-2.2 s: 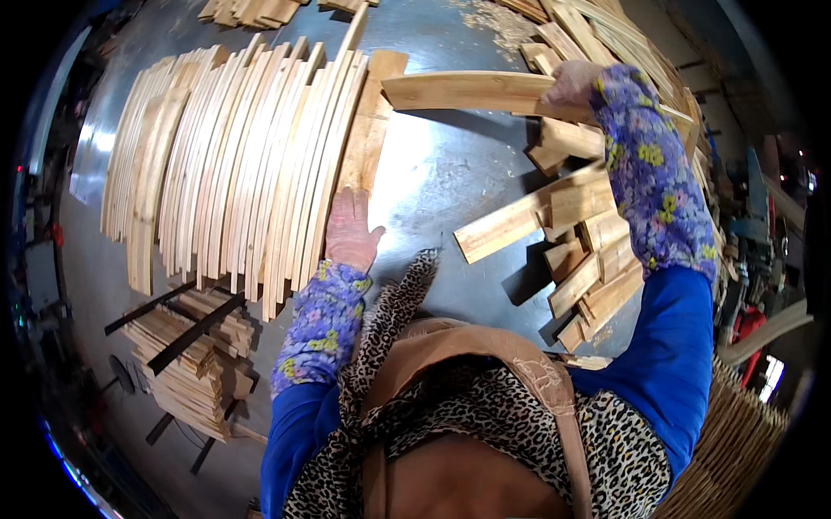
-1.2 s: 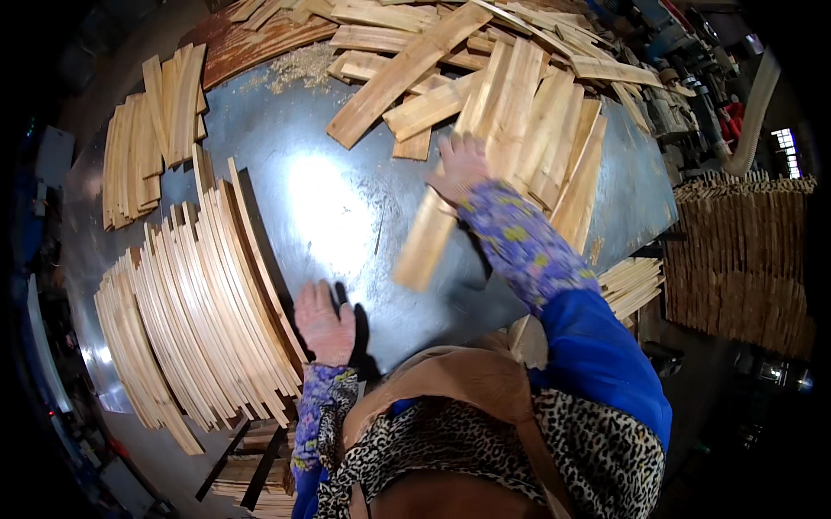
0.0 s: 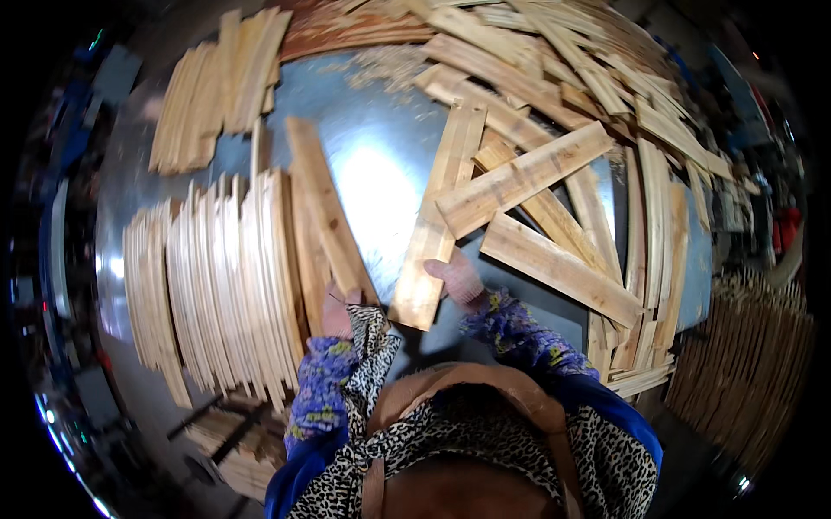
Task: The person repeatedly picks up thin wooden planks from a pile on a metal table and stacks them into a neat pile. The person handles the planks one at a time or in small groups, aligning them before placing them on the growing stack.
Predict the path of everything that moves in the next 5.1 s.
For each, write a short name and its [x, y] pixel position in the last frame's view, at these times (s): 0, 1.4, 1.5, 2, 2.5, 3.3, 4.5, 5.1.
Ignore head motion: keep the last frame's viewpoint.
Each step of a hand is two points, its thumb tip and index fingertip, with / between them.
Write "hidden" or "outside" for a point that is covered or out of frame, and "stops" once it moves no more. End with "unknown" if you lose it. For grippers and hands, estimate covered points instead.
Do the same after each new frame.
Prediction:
bundle of pale planks on edge: [247, 285] [254, 311] [259, 311] [302, 293] [293, 297] [269, 182] [301, 257] [311, 256]
left hand: [358, 286]/[354, 271] [231, 381]/[219, 389] [230, 379]/[226, 382] [275, 324]/[265, 321] [239, 313]/[245, 288] [235, 246]/[225, 216] [316, 300]/[294, 288] [218, 281]/[249, 274]
right hand: [427, 261]/[420, 238] [314, 307]/[333, 272] [317, 304]/[333, 270] [345, 227]/[372, 212] [353, 233]/[364, 207] [362, 191]/[367, 160] [300, 172]/[307, 165] [353, 263]/[379, 245]

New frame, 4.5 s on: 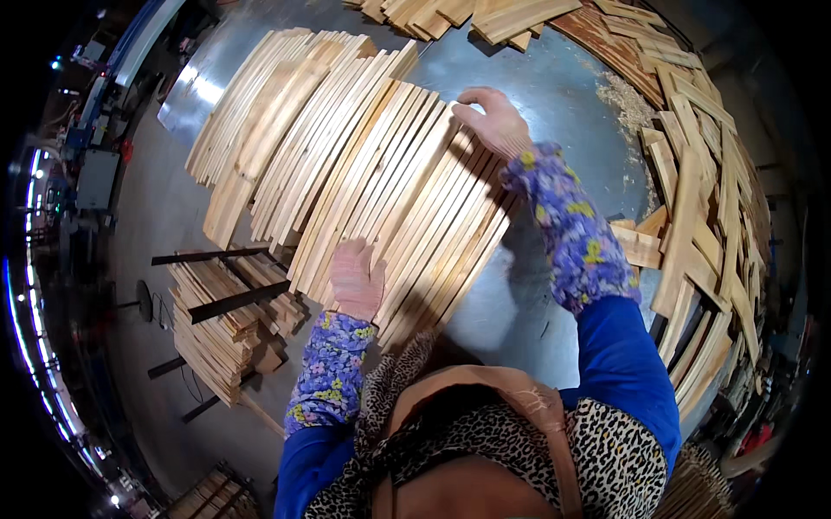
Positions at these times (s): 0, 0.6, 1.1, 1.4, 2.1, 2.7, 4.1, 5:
bundle of pale planks on edge: [403, 214] [406, 206] [410, 212] [410, 212] [410, 212] [410, 212] [410, 212] [338, 179]
long golden plank: hidden [317, 158] [328, 211] [367, 165] [361, 156] [292, 130] hidden [194, 132]
long golden plank: hidden [449, 259] [446, 261] [459, 246] [363, 175] [295, 116] hidden [200, 134]
left hand: [389, 265]/[371, 240] [283, 199]/[327, 204] [309, 233]/[353, 214] [359, 264]/[367, 232] [331, 74]/[327, 41] [249, 142]/[249, 117] [331, 151]/[363, 113] [222, 184]/[190, 161]
right hand: [459, 114]/[466, 106] [450, 248]/[479, 233] [501, 157]/[533, 134] [489, 167]/[520, 145] [323, 25]/[334, 42] [511, 195]/[534, 181] [332, 157]/[319, 147] [358, 211]/[398, 190]

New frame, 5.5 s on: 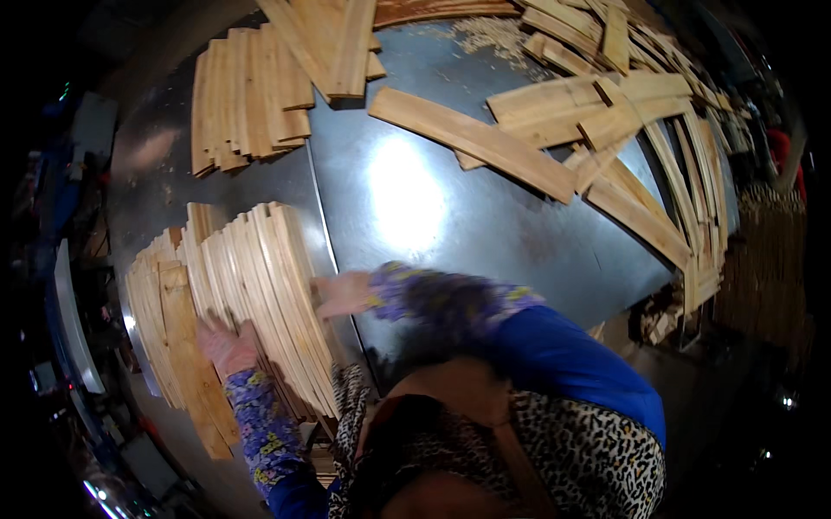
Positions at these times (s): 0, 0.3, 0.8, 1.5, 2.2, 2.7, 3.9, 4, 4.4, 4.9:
bundle of pale planks on edge: [279, 298] [251, 298] stops
smooth tan plank: [474, 140] [443, 127] [331, 19] [264, 63] [241, 69] [239, 70] [252, 61] [246, 65] hidden hidden
stack of short planks: [273, 84] [273, 84] [273, 84] [211, 101] [196, 110] [195, 115] [225, 93] [220, 97] [208, 101] [208, 101]
plank with dark stain: hidden hidden hidden hidden hidden hidden [195, 119] [191, 130] [301, 177] [646, 135]
left hand: [246, 326]/[206, 312] [326, 258]/[293, 232] [291, 152]/[265, 168] [266, 146]/[241, 161] [220, 155]/[217, 172] [213, 153]/[212, 170] [190, 155]/[195, 156] [188, 170]/[191, 170] [292, 294]/[309, 277] [299, 342]/[297, 334]
right hand: [321, 321]/[318, 286] [522, 172]/[511, 138] [340, 41]/[361, 25] [256, 88]/[278, 67] [252, 101]/[264, 87] [259, 105]/[270, 85] [248, 104]/[258, 81] [246, 104]/[254, 83] [294, 156]/[273, 166] [313, 345]/[315, 319]

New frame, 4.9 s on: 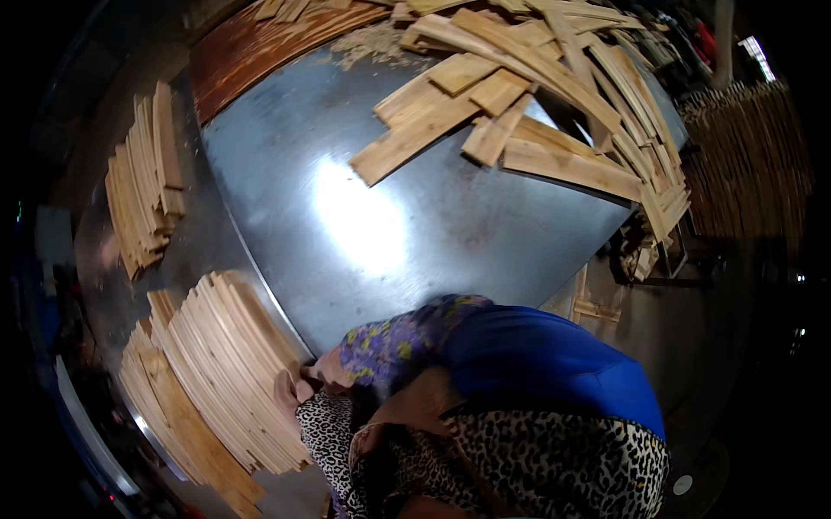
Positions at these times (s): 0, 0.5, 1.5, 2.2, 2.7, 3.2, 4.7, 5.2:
pair of wooden planks: hidden [500, 48] [435, 183] [301, 333] [341, 349] hidden hidden hidden
brownish plank: hidden [578, 47] [516, 61] [337, 344] [345, 296] [276, 338] hidden hidden
broad pale plank: hidden hidden hidden hidden hidden hidden [387, 166] [161, 187]
light wooden plank: hidden hidden hidden hidden hidden hidden [439, 72] [338, 231]
reddish tan plank: hidden hidden hidden hidden hidden hidden [332, 265] [310, 271]
left hand: [293, 373]/[290, 368] [431, 153]/[409, 127] [418, 201]/[439, 200] [383, 385]/[344, 375] [427, 426]/[409, 418] [413, 380]/[383, 357] [410, 290]/[374, 267] [194, 217]/[178, 210]
right hand: [311, 376]/[305, 352] [559, 101]/[558, 62] [548, 113]/[552, 79] [342, 336]/[340, 355] [351, 309]/[354, 287] [301, 342]/[311, 339] [406, 68]/[419, 38] [400, 242]/[368, 193]

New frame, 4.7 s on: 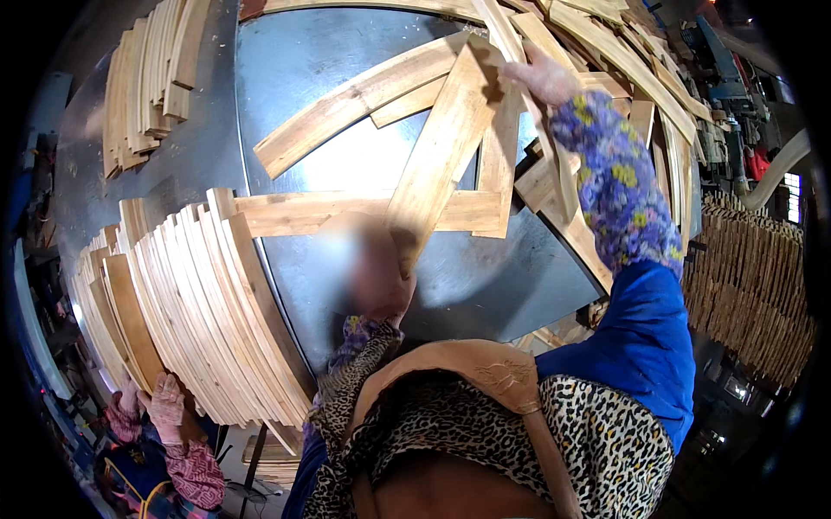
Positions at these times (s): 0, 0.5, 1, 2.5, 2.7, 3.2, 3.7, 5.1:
broad pale plank: [444, 149] [206, 75] [201, 34] stops
light wooden plank: [526, 84] [370, 185] [450, 209] hidden hidden hidden hidden hidden
reddish tan plank: [351, 214] [327, 212] [355, 214] hidden hidden hidden hidden hidden
plank with dark knots: hidden hidden hidden [346, 24] [326, 59] [311, 63] [298, 110] [289, 265]
long pale plank: hidden outside outside outside outside [335, 11] [330, 77] [381, 183]
left hand: [411, 263]/[392, 234] [231, 119]/[213, 104] [200, 80]/[187, 91] [362, 80]/[371, 78] [329, 76]/[327, 77] [302, 67]/[311, 61] [289, 115]/[290, 109] [390, 344]/[376, 318]
right hand: [501, 67]/[523, 43] [423, 220]/[414, 163] [489, 239]/[479, 191] outside/[358, 10] [437, 21]/outside [406, 41]/[394, 3] [356, 100]/[338, 123] [372, 202]/[374, 192]

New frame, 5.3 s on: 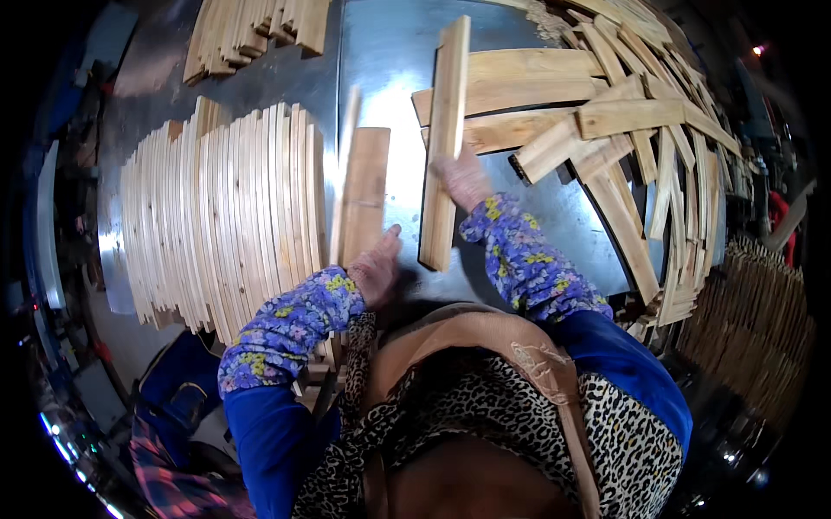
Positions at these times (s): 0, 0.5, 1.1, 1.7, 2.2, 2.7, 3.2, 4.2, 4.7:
long pale plank: [445, 143] [592, 133] [574, 150] [473, 211] [422, 218] [367, 206] [347, 233] [347, 233] hidden
pair of pale planks: hidden [594, 134] [649, 146] [592, 181] [445, 191] [438, 198] [395, 227] [315, 302] [280, 279]
left hand: [389, 283]/[384, 268] [439, 206]/[428, 181] [530, 177]/[536, 136] [472, 325]/[434, 278] [449, 295]/[434, 264] [384, 288]/[367, 270] [408, 321]/[390, 304] [406, 280]/[390, 262] [420, 168]/[399, 159]
right hand: [432, 157]/[441, 150] [430, 224]/[414, 208] [611, 153]/[607, 124] [635, 165]/[641, 156] [438, 240]/[450, 204] [452, 214]/[440, 199] [409, 260]/[394, 240] [386, 269]/[379, 251] [555, 177]/[564, 136]

